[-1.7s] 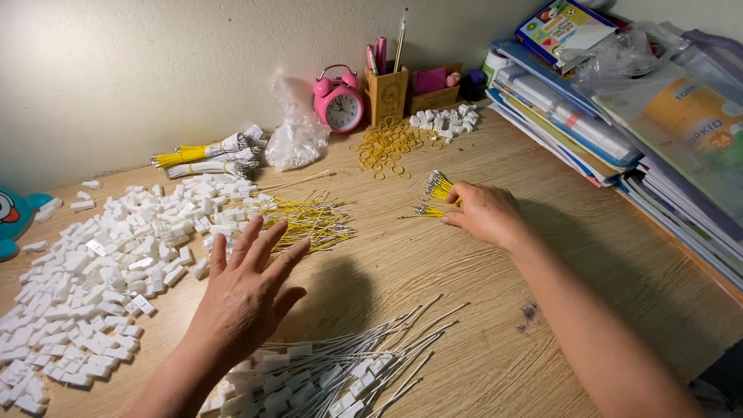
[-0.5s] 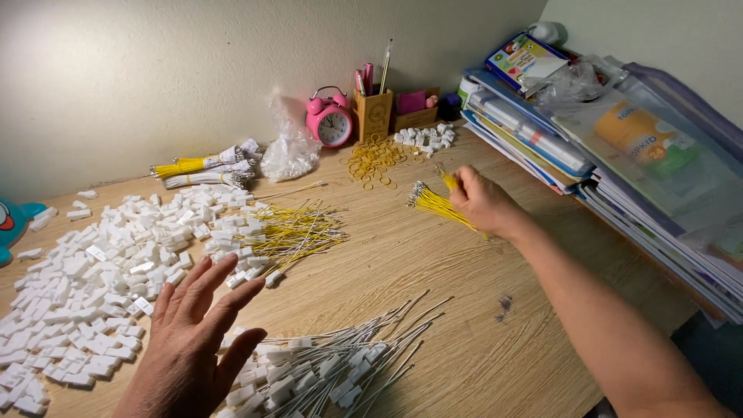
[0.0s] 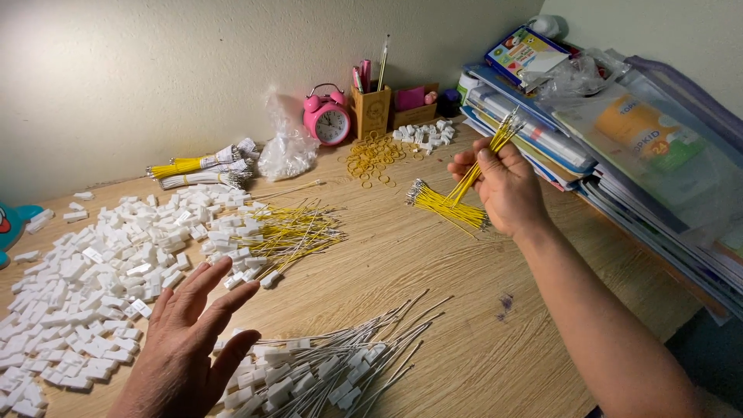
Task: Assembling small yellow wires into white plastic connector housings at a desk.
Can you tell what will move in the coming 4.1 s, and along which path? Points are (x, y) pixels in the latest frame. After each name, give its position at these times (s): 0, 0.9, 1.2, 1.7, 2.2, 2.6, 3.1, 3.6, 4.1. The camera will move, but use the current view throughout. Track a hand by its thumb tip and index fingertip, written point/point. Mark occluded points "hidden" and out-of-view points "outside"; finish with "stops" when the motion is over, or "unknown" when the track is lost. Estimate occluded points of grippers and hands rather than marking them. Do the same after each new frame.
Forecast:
small bunch of yellow wires: (483, 159) (276, 232) (280, 244) (294, 231) (301, 225) (307, 216) (272, 196) (266, 206) (262, 208)
white connector with white wire: hidden hidden hidden hidden (246, 334) (237, 310) (245, 226) (242, 236) (250, 236)
left hand: (251, 336)/(252, 289) (254, 246)/(249, 238) (261, 252)/(259, 249) (256, 269)/(260, 263) (239, 334)/(248, 322) (232, 321)/(234, 308) (240, 229)/(243, 222) (233, 238)/(240, 232) (239, 239)/(245, 233)
right hand: (481, 153)/(472, 149) (269, 241)/(281, 263) (276, 256)/(291, 272) (277, 250)/(288, 255) (286, 244)/(293, 249) (298, 237)/(306, 247) (269, 216)/(275, 220) (264, 220)/(269, 228) (263, 221)/(269, 227)

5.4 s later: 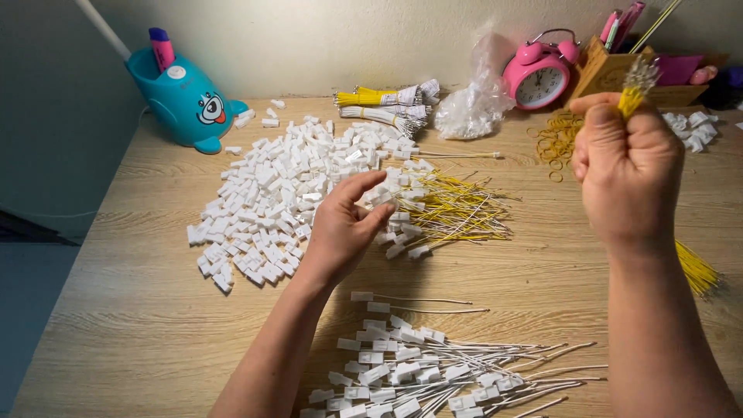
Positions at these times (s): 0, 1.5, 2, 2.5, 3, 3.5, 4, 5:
small bunch of yellow wires: (630, 99) (440, 196) (462, 189) (471, 181) (465, 188) (460, 192) (454, 195) (448, 207)
white connector with white wire: (362, 296) (414, 200) (416, 196) (418, 198) (415, 201) (418, 206) (419, 207) (420, 215)
left hand: (392, 207)/(388, 174) (424, 200)/(425, 196) (420, 197)/(421, 199) (417, 194)/(425, 192) (404, 187)/(420, 194) (405, 186)/(424, 198) (410, 187)/(426, 201) (415, 195)/(424, 210)
right hand: (597, 102)/(572, 119) (434, 203)/(437, 229) (436, 204)/(436, 200) (450, 191)/(448, 194) (456, 196)/(457, 198) (453, 203)/(458, 206) (450, 206)/(454, 208) (441, 215)/(442, 217)

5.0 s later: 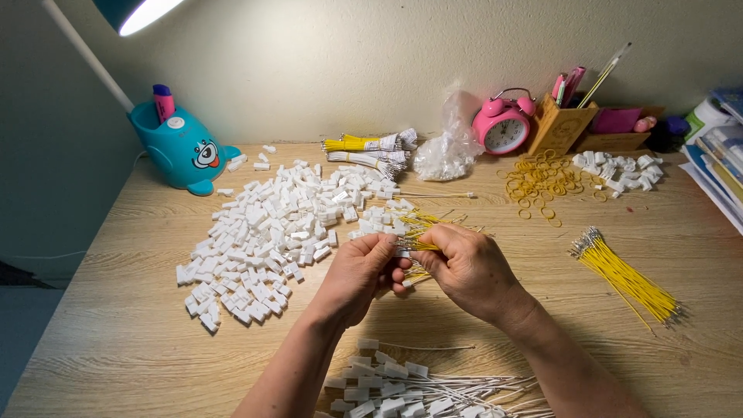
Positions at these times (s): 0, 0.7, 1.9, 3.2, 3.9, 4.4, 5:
small bunch of yellow wires: (425, 244) (536, 183) (446, 221) (444, 215) (441, 220) (434, 222) (430, 223)
white connector with white wire: (368, 344) (368, 344) (371, 341) (395, 227) (396, 230) stops
left hand: (396, 234)/(405, 247) (374, 320)/(381, 291) (364, 343)/(371, 331) (388, 216)/(398, 223) (385, 212)/(399, 224) (389, 213)/(401, 225) (394, 213)/(405, 225)
right hand: (419, 252)/(420, 254) (526, 185)/(508, 195) (435, 228)/(422, 232) (426, 226)/(427, 229) (428, 231)/(431, 233) (422, 232)/(425, 235) (421, 234)/(422, 235)

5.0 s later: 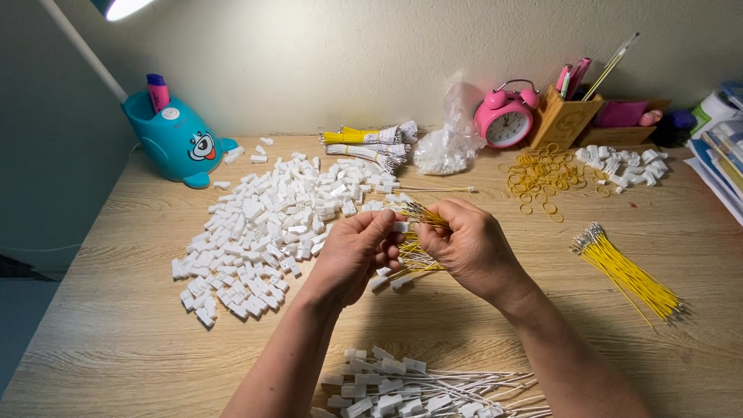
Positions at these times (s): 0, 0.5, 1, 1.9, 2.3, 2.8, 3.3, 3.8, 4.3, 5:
small bunch of yellow wires: (431, 217) (429, 218) (535, 165) (482, 247) (454, 230) (426, 229) (435, 212) (440, 207) (443, 211) (443, 214)
white connector with white wire: (401, 226) (400, 225) (389, 216) hidden hidden hidden hidden hidden hidden hidden
white connector with white wire: hidden hidden hidden (406, 370) (408, 264) (413, 234) (405, 228) (403, 227) (402, 230) (404, 233)
left hand: (394, 207)/(404, 219) (392, 208)/(406, 218) (387, 205)/(392, 214) (406, 380)/(405, 370) (408, 264)/(418, 260) (413, 226)/(415, 225) (401, 222)/(408, 224) (397, 220)/(405, 220) (400, 226)/(406, 219) (402, 226)/(408, 225)
right hand: (421, 228)/(422, 230) (417, 227)/(421, 224) (513, 161)/(499, 164) (473, 247)/(459, 255) (447, 236)/(438, 245) (428, 238)/(426, 243) (414, 220)/(415, 231) (421, 210)/(425, 224) (422, 214)/(423, 226) (422, 225)/(426, 231)

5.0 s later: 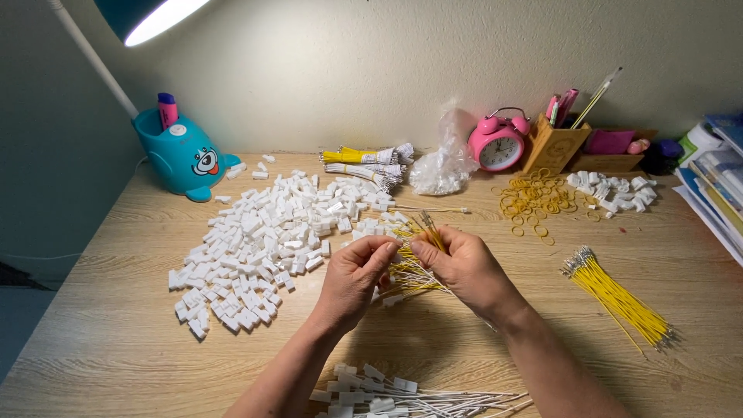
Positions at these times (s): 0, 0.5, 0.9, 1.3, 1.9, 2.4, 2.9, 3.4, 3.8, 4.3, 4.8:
small bunch of yellow wires: (432, 235) (521, 238) (421, 244) (433, 259) (436, 252) (432, 253) (429, 254) (422, 257) (468, 222) (573, 186) (496, 218)
white connector with white wire: (395, 252) (386, 253) (393, 254) (390, 255) (398, 263) (400, 264) (403, 266) (401, 265) (390, 252) hidden hidden
left hand: (393, 245)/(399, 244) (380, 238)/(388, 248) (383, 241)/(397, 248) (387, 242)/(394, 254) (389, 247)/(402, 256) (391, 248)/(403, 258) (396, 251)/(405, 261) (396, 254)/(401, 265) (394, 242)/(394, 244) (407, 362)/(413, 338) (412, 400)/(416, 390)
right hand: (412, 244)/(416, 251) (490, 249)/(496, 254) (411, 256)/(415, 256) (423, 263)/(421, 262) (431, 268)/(433, 267) (426, 268)/(429, 266) (421, 265)/(424, 264) (417, 266)/(417, 262) (462, 220)/(455, 238) (568, 193)/(554, 200) (484, 238)/(474, 238)

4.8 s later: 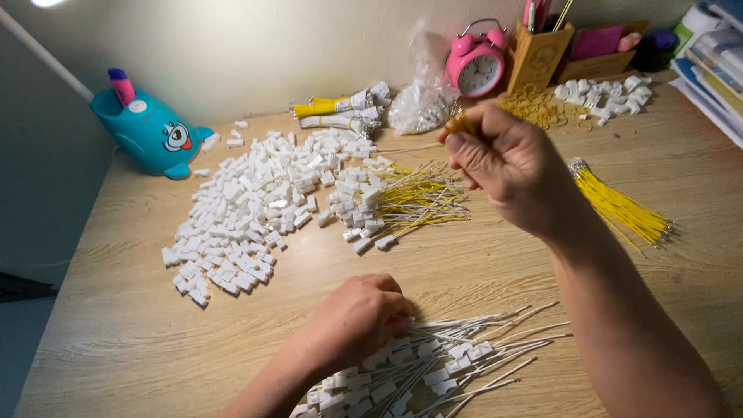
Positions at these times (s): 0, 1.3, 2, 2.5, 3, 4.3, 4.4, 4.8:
small bunch of yellow wires: (461, 125) (410, 177) (418, 172) (420, 178) (417, 178) (411, 184) (409, 186) (422, 161)
white connector with white wire: (409, 323) (378, 193) (374, 192) (374, 193) (377, 195) (388, 199) (387, 199) (379, 191)
left hand: (410, 327)/(413, 318) (379, 185)/(382, 189) (367, 181)/(376, 183) (364, 184)/(377, 182) (367, 187)/(379, 183) (381, 193)/(385, 190) (380, 195)/(383, 193) (380, 188)/(380, 180)
right hand: (451, 150)/(442, 152) (393, 191)/(393, 193) (396, 184)/(399, 192) (405, 191)/(412, 198) (404, 194)/(406, 198) (400, 199)/(400, 198) (399, 199)/(397, 198) (410, 167)/(410, 181)

